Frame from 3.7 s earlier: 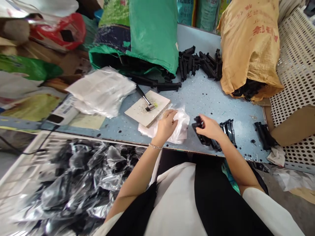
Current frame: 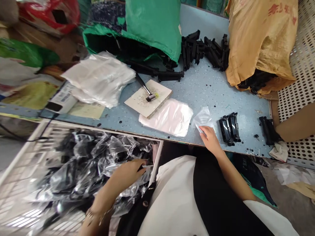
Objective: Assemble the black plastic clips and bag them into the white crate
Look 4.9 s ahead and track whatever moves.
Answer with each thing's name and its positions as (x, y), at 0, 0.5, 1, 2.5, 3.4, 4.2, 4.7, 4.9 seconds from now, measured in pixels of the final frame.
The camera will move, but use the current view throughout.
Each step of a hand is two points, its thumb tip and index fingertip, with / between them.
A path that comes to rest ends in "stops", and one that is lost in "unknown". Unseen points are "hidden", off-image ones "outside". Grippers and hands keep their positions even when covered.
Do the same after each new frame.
black plastic clip: (226, 130) (226, 130) (226, 130) (223, 127) (176, 125) (176, 134) (93, 149) (64, 142)
clear plastic bag: (204, 119) (204, 121) (207, 126) (217, 128) (184, 130) (186, 155) (104, 153) (70, 143)
left hand: (147, 166)/(147, 166) (201, 140)/(201, 136) (207, 125)/(200, 132) (209, 132)/(212, 117) (180, 130)/(175, 123) (184, 146)/(181, 131) (96, 158)/(95, 145) (91, 148)/(89, 140)
right hand: (201, 133)/(197, 126) (205, 130)/(202, 118) (208, 127)/(207, 128) (213, 129)/(219, 121) (192, 127)/(190, 122) (181, 142)/(182, 144) (187, 137)/(189, 140) (192, 138)/(194, 141)

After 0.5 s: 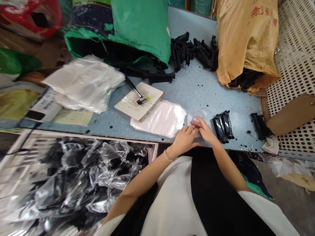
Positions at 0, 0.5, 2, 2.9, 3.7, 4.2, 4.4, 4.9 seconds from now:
black plastic clip: (220, 128) (220, 128) (215, 125) (167, 127) (166, 136) (81, 158) (47, 153) hidden
clear plastic bag: (197, 121) (199, 125) (209, 127) (177, 131) (179, 156) (93, 162) (53, 154) hidden
left hand: (195, 140)/(195, 136) (200, 124)/(193, 132) (202, 131)/(203, 116) (172, 131)/(167, 124) (176, 147)/(172, 132) (84, 167)/(82, 154) (78, 157)/(75, 149) (149, 143)/(152, 140)
right hand: (198, 130)/(195, 118) (200, 127)/(200, 128) (205, 128)/(211, 120) (184, 127)/(183, 122) (172, 143)/(174, 145) (179, 138)/(182, 141) (184, 138)/(187, 141) (224, 127)/(227, 120)

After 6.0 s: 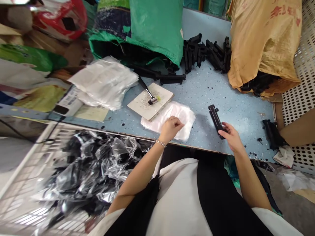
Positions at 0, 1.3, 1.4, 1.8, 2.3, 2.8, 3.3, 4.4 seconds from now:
black plastic clip: (217, 121) (159, 141) (146, 173) hidden hidden hidden hidden hidden
clear plastic bag: (179, 123) (159, 136) (146, 160) (75, 150) hidden hidden hidden hidden
clear plastic bag: hidden (193, 121) (194, 119) (179, 115) (179, 113) hidden hidden hidden
square beige board: (150, 101) (150, 101) (150, 101) (150, 101) (150, 101) (151, 98) (151, 97) (145, 97)
small black-handled hammer: (148, 92) (148, 92) (148, 92) (148, 92) (148, 92) (148, 92) (147, 87) (141, 81)
left hand: (182, 124)/(180, 127) (163, 158)/(169, 153) (151, 175)/(158, 172) (101, 157)/(103, 153) (158, 118)/(156, 106) (141, 109)/(132, 99) (140, 103)/(133, 99) (163, 92)/(158, 79)
right hand: (218, 130)/(220, 125) (183, 129)/(182, 122) (182, 126)/(181, 123) (167, 119)/(169, 118) (170, 122)/(167, 118) (168, 126)/(166, 116) (167, 125)/(164, 115) (207, 101)/(205, 100)

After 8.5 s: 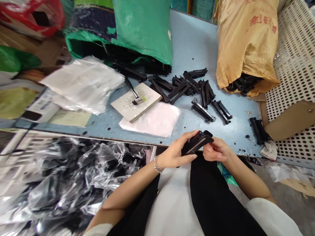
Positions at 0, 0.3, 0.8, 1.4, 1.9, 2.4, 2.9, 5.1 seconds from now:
black plastic clip: (196, 143) (195, 143) (192, 141) (186, 140) (182, 132) (188, 131) (188, 121) hidden
black plastic clip: (203, 111) (203, 111) (203, 111) (203, 111) (203, 111) (203, 111) (198, 120) hidden
black plastic clip: (222, 111) (222, 111) (222, 111) (222, 111) (222, 111) (222, 111) (222, 111) (193, 127)
left hand: (194, 156)/(197, 130) (194, 155)/(196, 130) (194, 149)/(193, 126) (191, 144)/(189, 124) (186, 132)/(183, 118) (189, 129)/(189, 121) (202, 124)/(202, 118) unknown
right hand: (207, 135)/(209, 152) (203, 140)/(207, 145) (204, 131)/(201, 143) (198, 130)/(198, 139) (190, 140)/(192, 144) (198, 124)/(200, 124) (212, 122)/(204, 125) (192, 149)/(194, 144)

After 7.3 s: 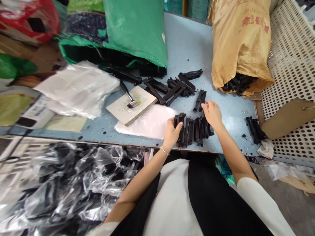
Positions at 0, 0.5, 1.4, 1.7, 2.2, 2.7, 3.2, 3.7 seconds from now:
black plastic clip: (200, 101) (189, 113) (176, 125) (183, 128) (178, 130) (156, 144) (175, 123) (162, 132)
left hand: (182, 122)/(177, 118) (186, 117)/(186, 109) (176, 120)/(174, 117) (179, 119)/(184, 121) (174, 127)/(179, 121) (162, 144)/(166, 134) (166, 124)/(164, 124) (158, 121)/(159, 124)
right hand: (201, 104)/(203, 105) (198, 114)/(197, 107) (189, 140)/(191, 141) (209, 129)/(210, 122) (180, 148)/(184, 138) (169, 156)/(169, 145) (181, 139)/(183, 135) (182, 138)/(173, 144)

